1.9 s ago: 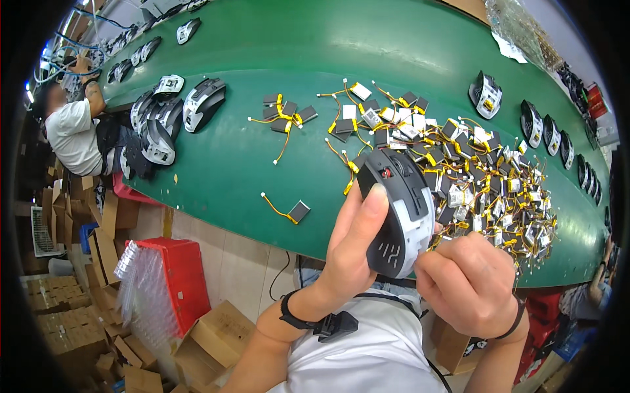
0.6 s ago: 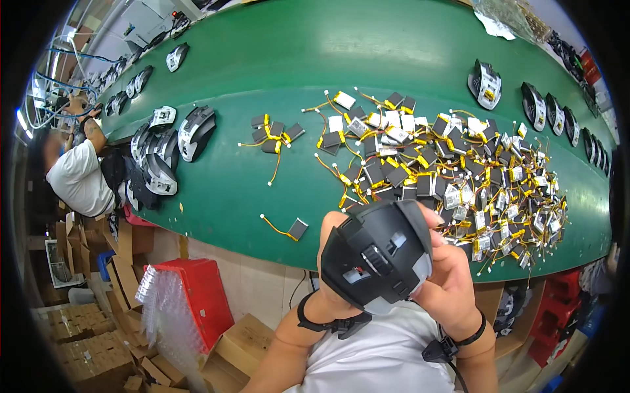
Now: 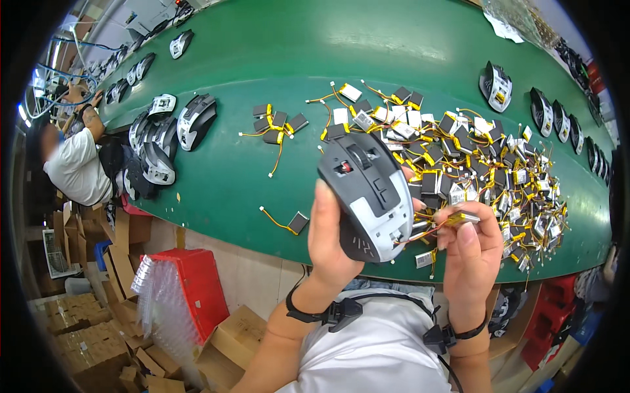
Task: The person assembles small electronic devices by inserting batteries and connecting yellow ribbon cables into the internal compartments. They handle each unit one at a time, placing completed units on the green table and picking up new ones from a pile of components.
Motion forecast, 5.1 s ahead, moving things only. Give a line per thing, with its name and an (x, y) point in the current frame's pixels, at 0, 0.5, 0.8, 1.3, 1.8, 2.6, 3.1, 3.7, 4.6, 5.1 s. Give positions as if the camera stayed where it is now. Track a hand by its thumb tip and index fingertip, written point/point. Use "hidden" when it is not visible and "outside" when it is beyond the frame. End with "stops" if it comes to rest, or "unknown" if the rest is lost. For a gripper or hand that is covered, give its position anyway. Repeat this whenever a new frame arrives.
black and silver computer mouse: (366, 198) (369, 197) (378, 200) (388, 205) (380, 206) (376, 197) (385, 37) (392, 55) stops
black and silver computer mouse: (181, 43) (181, 43) (181, 43) (181, 43) (181, 43) (181, 43) (181, 43) (181, 43) (227, 27) (204, 327)
small battery with yellow wires: (461, 218) (400, 240) (400, 248) (411, 242) (407, 238) (401, 229) (405, 127) (400, 64) stops
left hand: (296, 184)/(374, 151) (316, 175)/(381, 155) (321, 174)/(388, 157) (335, 180)/(396, 166) (320, 185)/(386, 163) (323, 174)/(389, 155) (370, 9)/(382, 34) (233, 21)/(210, 13) (252, 41)/(225, 33) (274, 288)/(292, 143)
right hand: (458, 232)/(453, 207) (394, 255)/(397, 228) (397, 264)/(403, 247) (404, 251)/(418, 242) (410, 255)/(418, 250) (413, 272)/(410, 269) (481, 233)/(485, 214) (481, 202)/(493, 169) (520, 165)/(522, 156) (529, 195)/(528, 180)

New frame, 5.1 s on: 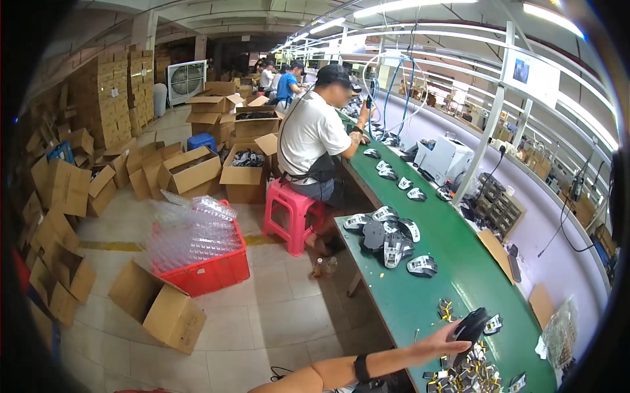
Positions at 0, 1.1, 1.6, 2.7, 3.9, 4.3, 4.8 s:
black and silver computer mouse: (469, 330) (481, 349) (472, 353) (468, 354) (467, 342) (469, 348) (460, 356)
small battery with yellow wires: hidden outside (459, 392) (462, 391) outside (474, 376) (453, 378)
left hand: (468, 343)/(474, 321) (473, 361)/(486, 337) (463, 375)/(487, 336) (461, 369)/(485, 339) (473, 342)/(478, 337) (473, 336)/(478, 343) (466, 334)/(473, 352)
right hand: outside (464, 382)/(467, 385) (464, 374)/(469, 379) (463, 374)/(467, 376) (462, 386)/(468, 380) (480, 374)/(486, 363) (452, 386)/(467, 369)

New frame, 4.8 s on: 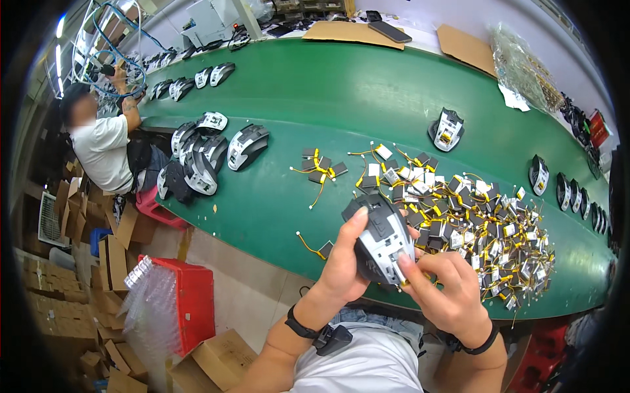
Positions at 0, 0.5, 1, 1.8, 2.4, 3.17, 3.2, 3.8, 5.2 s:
black and silver computer mouse: (380, 239) (391, 245) (383, 239) (387, 237) (391, 230) (361, 104) stops
black and silver computer mouse: (248, 146) (248, 146) (248, 146) (248, 146) (248, 146) (248, 146) (248, 146) (280, 140) (397, 249)
small battery with yellow wires: (402, 266) (409, 276) (405, 265) (410, 256) (406, 257) (362, 111) stops
left hand: (355, 205)/(403, 208) (375, 215)/(414, 223) (353, 210)/(405, 213) (359, 206)/(404, 210) (378, 195)/(412, 205) (330, 89)/(309, 83) (321, 94)/(297, 87) (272, 118)/(277, 115) (391, 253)/(404, 226)
right hand: (407, 286)/(404, 261) (411, 280)/(422, 274) (408, 280)/(413, 272) (425, 283)/(415, 265) (430, 289)/(426, 276) (411, 147)/(411, 142) (409, 147)/(410, 143) (414, 146)/(416, 147) (422, 294)/(427, 288)

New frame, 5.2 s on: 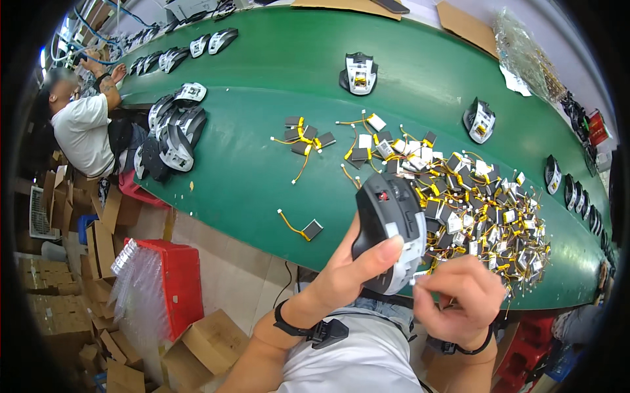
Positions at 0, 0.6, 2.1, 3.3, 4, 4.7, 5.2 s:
black and silver computer mouse: (392, 234) (383, 231) (394, 233) (397, 267) (375, 231) (378, 223) (389, 230)
small battery with yellow wires: (448, 303) hidden hidden hidden (406, 313) (404, 258) (399, 271)
left hand: (387, 240)/(399, 206) (380, 230)/(398, 208) (385, 228)/(411, 218) (402, 331)/(398, 188) (368, 277)/(364, 170) (364, 227)/(398, 201) (373, 222)/(409, 214)
right hand: (419, 285)/(426, 280) (416, 280)/(416, 273) (403, 284)/(413, 275) (414, 300)/(413, 269) (392, 317)/(399, 274) (398, 267)/(412, 235) (396, 283)/(405, 265)

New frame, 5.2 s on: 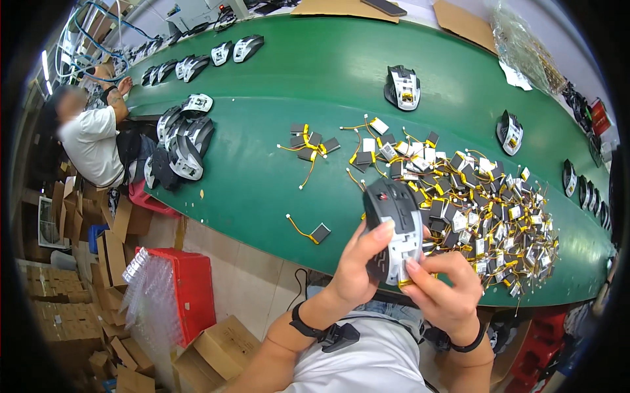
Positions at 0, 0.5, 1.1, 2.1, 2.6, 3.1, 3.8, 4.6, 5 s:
black and silver computer mouse: (394, 232) (400, 237) (374, 226) (356, 74) (369, 77) stops
black and silver computer mouse: (185, 158) (185, 158) (185, 158) (185, 158) (190, 159) (196, 161) (309, 171) (389, 208) (387, 215)
small battery with yellow wires: (406, 272) (412, 274) (398, 251) (357, 83) (370, 85) stops
left hand: (378, 224)/(414, 216) (391, 234)/(418, 223) (350, 217)/(395, 204) (362, 65)/(355, 68) (229, 88)/(217, 82) (199, 147)/(170, 151) (292, 169)/(308, 145) (350, 193)/(376, 151) (348, 195)/(383, 168)
right hand: (403, 284)/(410, 266) (414, 286)/(424, 277) (402, 277)/(401, 263) (454, 227)/(457, 222) (396, 165)/(394, 159) (413, 164)/(413, 162) (447, 225)/(451, 224) (415, 268)/(418, 264) (418, 272)/(409, 257)

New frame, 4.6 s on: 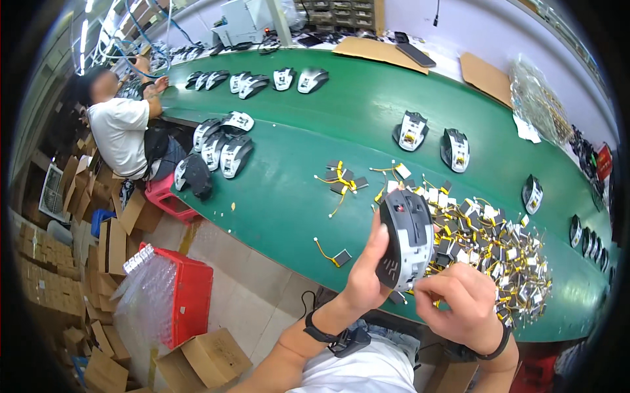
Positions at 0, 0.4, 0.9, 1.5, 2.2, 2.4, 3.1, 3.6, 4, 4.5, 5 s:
black and silver computer mouse: (406, 239) (402, 245) (404, 244) (411, 247) (406, 259) (392, 241) (395, 241) (396, 244) (404, 249) (409, 255) (414, 254)
small battery with yellow wires: hidden hidden hidden (436, 312) (412, 314) (415, 310) (445, 277) (413, 272) (412, 285) (410, 290) (416, 287)
left hand: (378, 224)/(399, 192) (373, 226)/(402, 207) (373, 226)/(407, 212) (379, 240)/(400, 197) (385, 263)/(390, 206) (364, 240)/(378, 197) (369, 231)/(401, 211) (369, 229)/(405, 216) (378, 231)/(416, 222) (384, 234)/(420, 229) (394, 239)/(419, 222)
right hand: (421, 289)/(425, 285) (423, 294)/(417, 280) (414, 289)/(417, 283) (417, 306)/(431, 282) (403, 296)/(402, 290) (400, 319)/(398, 294) (440, 283)/(452, 266) (403, 286)/(424, 250) (409, 299)/(413, 283) (410, 302)/(414, 294) (411, 300)/(425, 293)

